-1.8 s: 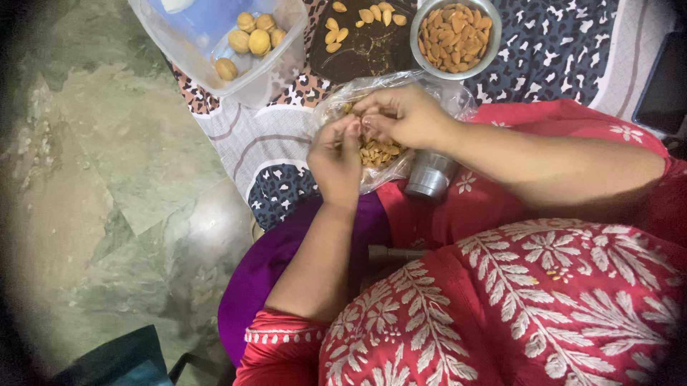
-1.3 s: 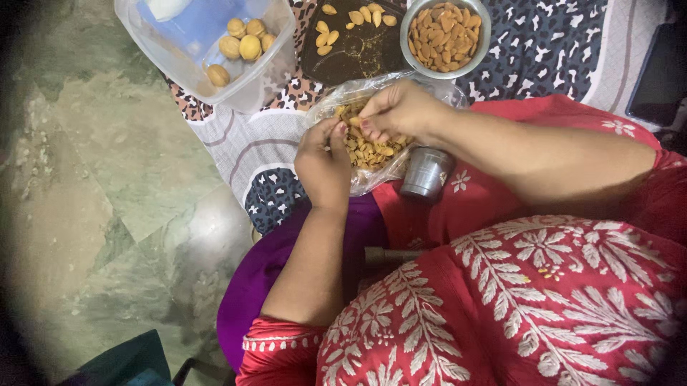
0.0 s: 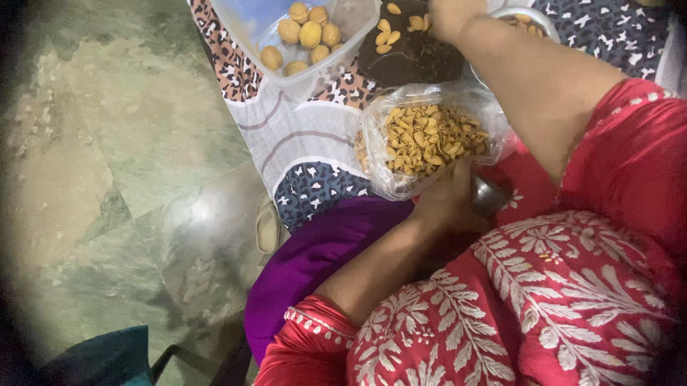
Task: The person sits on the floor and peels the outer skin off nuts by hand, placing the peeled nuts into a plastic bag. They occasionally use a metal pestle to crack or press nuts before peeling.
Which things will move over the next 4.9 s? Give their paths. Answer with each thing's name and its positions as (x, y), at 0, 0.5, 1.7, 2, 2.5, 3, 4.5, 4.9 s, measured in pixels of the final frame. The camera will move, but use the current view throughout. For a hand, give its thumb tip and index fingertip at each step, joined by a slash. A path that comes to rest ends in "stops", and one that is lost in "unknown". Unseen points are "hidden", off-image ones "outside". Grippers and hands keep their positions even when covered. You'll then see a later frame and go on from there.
small steel mortar cup: (486, 196) (500, 207) (479, 238) stops
almond in tan shell: hidden (465, 69) (432, 130) (431, 133) (427, 133) (425, 133) (438, 126) (434, 126)
left hand: (490, 221)/(475, 154) (479, 217)/(505, 187) (426, 138)/(426, 126) (424, 141)/(423, 126) (422, 136)/(420, 131) (415, 134)/(415, 132) (424, 127)/(431, 127) (430, 133)/(426, 119)
right hand: (438, 27)/(438, 17) (474, 70)/(457, 73) (442, 135)/(438, 126) (440, 138)/(433, 129) (441, 138)/(430, 131) (441, 142)/(433, 130) (443, 137)/(432, 121) (445, 130)/(436, 119)

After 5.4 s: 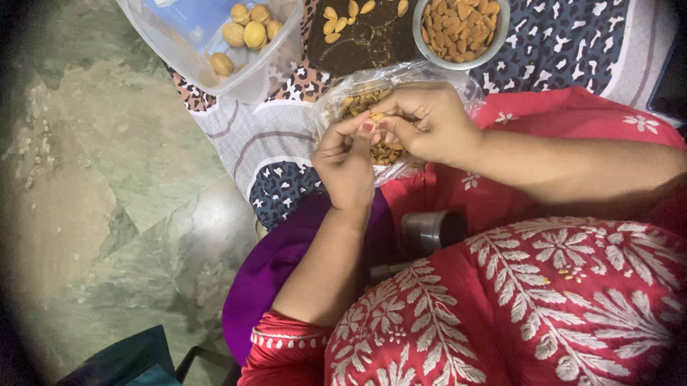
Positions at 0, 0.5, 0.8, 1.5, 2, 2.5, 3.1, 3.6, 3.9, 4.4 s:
small steel mortar cup: (433, 229) (433, 229) (437, 232) (422, 230) (400, 260) (374, 238) (376, 220) (394, 207) (418, 195) (464, 231)
metal pestle: (393, 269) (393, 269) (393, 269) (393, 269) (420, 267) (578, 339) (522, 275) (402, 268) stops
almond in tan shell: (377, 117) (369, 113) (412, 51) (395, 209) (381, 231) (361, 212) (361, 204) (391, 146) (406, 119) (425, 81)
left hand: (369, 123)/(367, 115) (365, 123)/(360, 109) (435, 238)/(422, 194) (430, 217)/(411, 182) (415, 227)/(387, 207) (403, 202)/(358, 186) (404, 191)/(359, 175) (397, 194)/(409, 183) (437, 194)/(459, 176) (462, 246)/(478, 197)
right hand: (384, 119)/(372, 118) (377, 104)/(371, 101) (420, 54)/(414, 59) (480, 197)/(471, 188) (414, 274)/(402, 255) (614, 329)/outside (524, 313)/(582, 367) (427, 176)/(406, 186) (433, 125)/(414, 135) (436, 54)/(400, 68)

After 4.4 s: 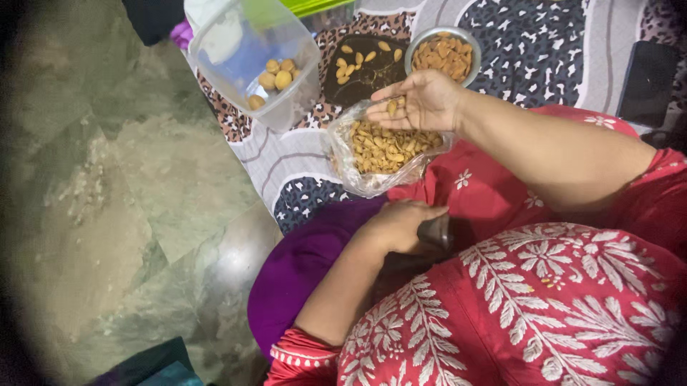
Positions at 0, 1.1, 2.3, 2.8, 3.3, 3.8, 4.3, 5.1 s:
small steel mortar cup: (434, 232) (409, 237) stops
almond in tan shell: (393, 107) (362, 135) (358, 144) (384, 105) hidden hidden hidden hidden
almond in tan shell: (370, 56) (370, 56) (370, 56) (370, 56) (370, 56) (355, 55) (350, 129) (352, 133)
left hand: (434, 247)/(446, 202) (361, 144)/(355, 131) (352, 145)/(350, 140) (348, 146)/(348, 142) (354, 146)/(351, 141) (351, 140)/(350, 134) (356, 141)/(342, 123) (351, 141)/(352, 136)
right hand: (398, 85)/(373, 98) (365, 139)/(349, 131) (365, 141)/(364, 138) (396, 103)/(394, 97) (434, 37)/(434, 35) (372, 55)/(369, 52) (372, 128)/(365, 120) (362, 137)/(353, 133)

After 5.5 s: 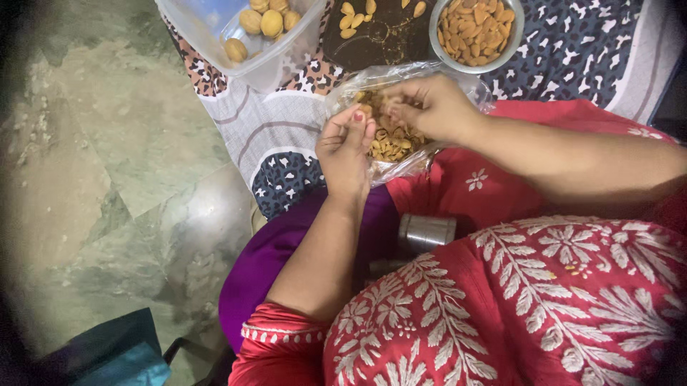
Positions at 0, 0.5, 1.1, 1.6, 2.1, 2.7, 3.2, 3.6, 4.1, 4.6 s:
almond in tan shell: (365, 110) (373, 114) (384, 114) (394, 114) hidden hidden hidden hidden hidden hidden
almond in tan shell: (419, 9) (419, 9) (419, 9) (419, 9) (419, 9) (399, 44) (381, 78) (398, 122) (391, 116) (390, 119)
left hand: (359, 115)/(359, 107) (369, 119)/(368, 112) (374, 122)/(374, 115) (372, 122)/(371, 118) (371, 123)/(370, 112) (370, 120)/(373, 111) (376, 120)/(364, 100) (391, 126)/(388, 110) (381, 122)/(382, 114) (374, 121)/(378, 116)
right hand: (391, 111)/(379, 93) (390, 110)/(385, 97) (389, 119)/(386, 108) (398, 122)/(398, 113) outside (413, 19)/(414, 10) (390, 78)/(386, 63) (403, 127)/(397, 117) (396, 119)/(389, 114) (396, 124)/(393, 118)

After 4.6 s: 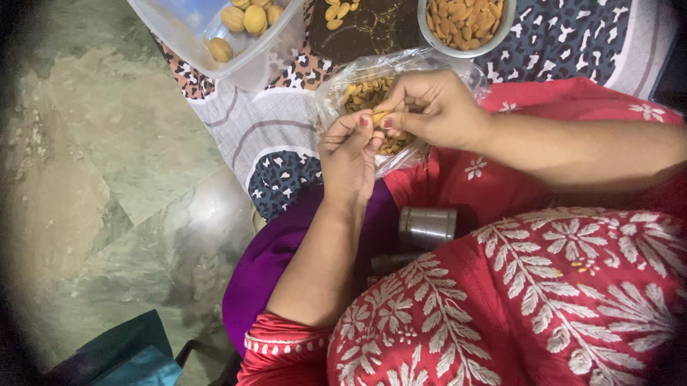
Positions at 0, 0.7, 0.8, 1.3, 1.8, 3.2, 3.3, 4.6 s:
almond in tan shell: (380, 117) (381, 120) (382, 118) (386, 130) (379, 122) (373, 112) stops
left hand: (364, 118)/(368, 113) (376, 125)/(373, 113) (376, 124)/(373, 111) (372, 126)/(375, 125) (368, 122)/(367, 112) (371, 127)/(363, 100) (368, 124)/(356, 98) (371, 123)/(362, 92)
right hand: (387, 120)/(383, 114) (387, 127)/(384, 115) (387, 128)/(390, 118) (388, 137)/(398, 131) (387, 130)/(392, 120) (378, 116)/(366, 116) stops

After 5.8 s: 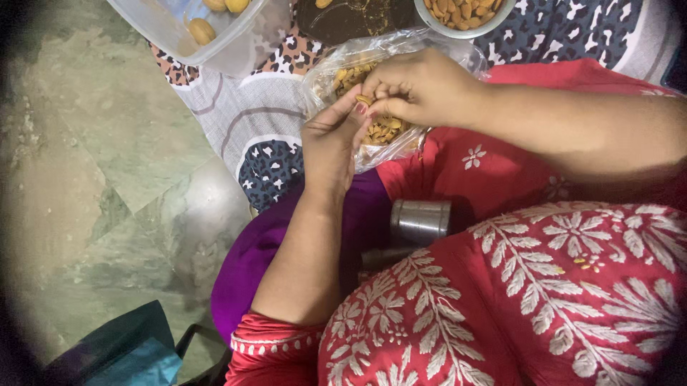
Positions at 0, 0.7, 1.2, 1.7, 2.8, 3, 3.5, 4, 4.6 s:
almond in tan shell: (364, 101) (381, 125) (390, 134) (387, 113) (365, 103) (372, 86) hidden hidden hidden
left hand: (360, 107)/(360, 89) (375, 126)/(378, 111) (381, 135)/(385, 119) (371, 123)/(375, 108) (352, 110)/(361, 91) (347, 110)/(355, 92) (362, 106)/(359, 81) (373, 107)/(373, 87) (386, 112)/(391, 95)
right hand: (373, 112)/(368, 97) (389, 142)/(381, 121) (389, 148)/(397, 130) (384, 136)/(391, 112) (378, 102)/(365, 93) (377, 91)/(367, 75) (381, 108)/(375, 100) outside (392, 23)/(387, 9)

